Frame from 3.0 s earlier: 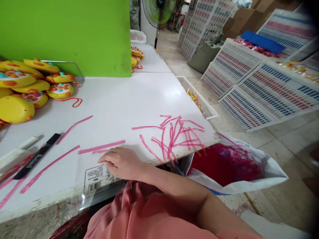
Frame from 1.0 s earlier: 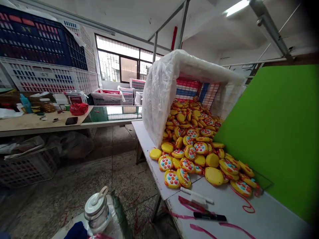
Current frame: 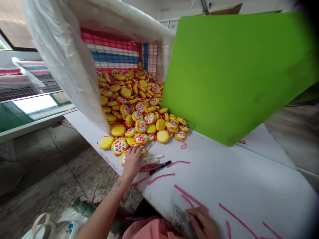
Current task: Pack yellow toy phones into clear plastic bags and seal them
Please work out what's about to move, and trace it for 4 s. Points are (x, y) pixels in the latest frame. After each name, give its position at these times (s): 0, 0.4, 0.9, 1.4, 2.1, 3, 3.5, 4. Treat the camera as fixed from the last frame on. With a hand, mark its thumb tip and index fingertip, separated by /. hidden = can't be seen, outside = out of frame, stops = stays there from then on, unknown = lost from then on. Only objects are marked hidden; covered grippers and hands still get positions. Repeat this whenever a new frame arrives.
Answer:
clear plastic bag with printed label: (185, 214) (185, 214) (185, 214) (185, 214) (185, 213) (184, 211) (184, 206) (179, 209)
left hand: (144, 153)/(146, 149) (152, 175)/(151, 166) (145, 174)/(145, 174) (145, 166)/(145, 167) (185, 192)/(185, 193) (181, 189)/(183, 189) (183, 188)/(181, 185) (179, 187)/(178, 182)
right hand: (193, 215)/(187, 214) (194, 202)/(187, 198) (179, 163)/(178, 164) (173, 170)/(173, 172) outside/(302, 232) outside outside unknown

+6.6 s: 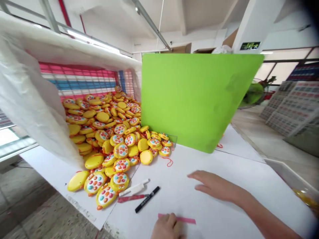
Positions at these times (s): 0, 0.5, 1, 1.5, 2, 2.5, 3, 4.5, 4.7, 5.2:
clear plastic bag with printed label: (178, 229) (179, 226) (179, 224) outside stops
yellow toy phone: hidden hidden (172, 166) (210, 189) (201, 215) (196, 221) (195, 221) (188, 222) (188, 222) (189, 224)
yellow toy phone: hidden hidden (182, 173) (216, 217) (220, 205) stops
yellow toy phone: hidden hidden (165, 173) (165, 193) stops
yellow toy phone: hidden hidden (199, 157) (220, 171) stops
yellow toy phone: hidden hidden (187, 152) (204, 156) stops
right hand: (198, 187)/(189, 178) (149, 135)/(149, 133) (165, 158)/(165, 151) (216, 179)/(201, 170) (205, 216)/(195, 190) (201, 218)/(192, 199) (200, 223)/(194, 193) (193, 221)/(187, 200) (193, 218)/(187, 200) (191, 230)/(187, 203)

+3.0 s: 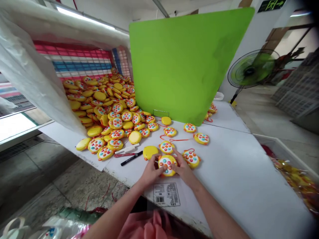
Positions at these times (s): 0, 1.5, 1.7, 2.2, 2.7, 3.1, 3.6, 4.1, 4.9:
clear plastic bag with printed label: (166, 193) (166, 193) (166, 193) (166, 193) (162, 183) (165, 180) (167, 194) (167, 191) (165, 187)
yellow toy phone: (167, 165) (162, 165) (162, 165) (162, 166) (168, 167) (179, 166) (171, 166) (167, 177) (164, 191)
left hand: (166, 166)/(162, 157) (160, 161)/(161, 155) (159, 160)/(160, 154) (161, 162)/(162, 158) (159, 166)/(161, 167) (156, 171)/(158, 171) (169, 180)/(171, 177) (166, 175)/(167, 174) (158, 169)/(160, 166)
right hand: (170, 164)/(171, 149) (165, 164)/(164, 154) (166, 163)/(164, 154) (163, 169)/(163, 155) (167, 169)/(165, 158) (180, 170)/(178, 160) (174, 165)/(173, 158) (179, 166)/(177, 164) (182, 173)/(183, 162)

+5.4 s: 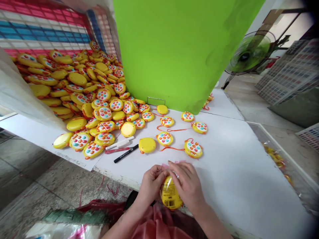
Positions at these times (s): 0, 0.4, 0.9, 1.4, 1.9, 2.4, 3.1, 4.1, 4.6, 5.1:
clear plastic bag with printed label: (171, 191) (174, 196) (172, 190) (175, 188) (178, 190) (264, 148) hidden hidden hidden hidden
yellow toy phone: (171, 193) (174, 197) (172, 192) (174, 189) (177, 190) (261, 148) hidden hidden hidden hidden
yellow toy phone: (193, 149) (193, 149) (193, 149) (193, 149) (193, 149) (193, 149) (173, 158) (175, 157) (168, 162) (167, 162)
left hand: (168, 172)/(167, 174) (170, 176)/(175, 175) (166, 169)/(168, 167) (165, 170)/(168, 167) (163, 174)/(167, 180) (162, 171)/(166, 166) (173, 172)/(164, 151) (168, 167)/(168, 155) (163, 161)/(162, 152) (165, 162)/(162, 151)
right hand: (174, 172)/(169, 161) (174, 166)/(169, 158) (236, 177)/(229, 169) (188, 174)/(184, 170) (194, 171)/(187, 168) (268, 169)/(285, 165) (176, 158)/(169, 155) (174, 162)/(170, 152) (173, 160)/(168, 155) unknown

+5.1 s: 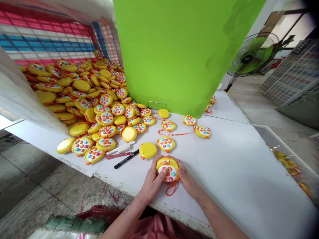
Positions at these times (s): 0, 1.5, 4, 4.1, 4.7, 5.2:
yellow toy phone: (167, 169) (169, 177) stops
black marker pen: (127, 159) (173, 176) (190, 163) stops
left hand: (166, 169)/(163, 157) (164, 183)/(165, 179) (171, 185)/(165, 182) stops

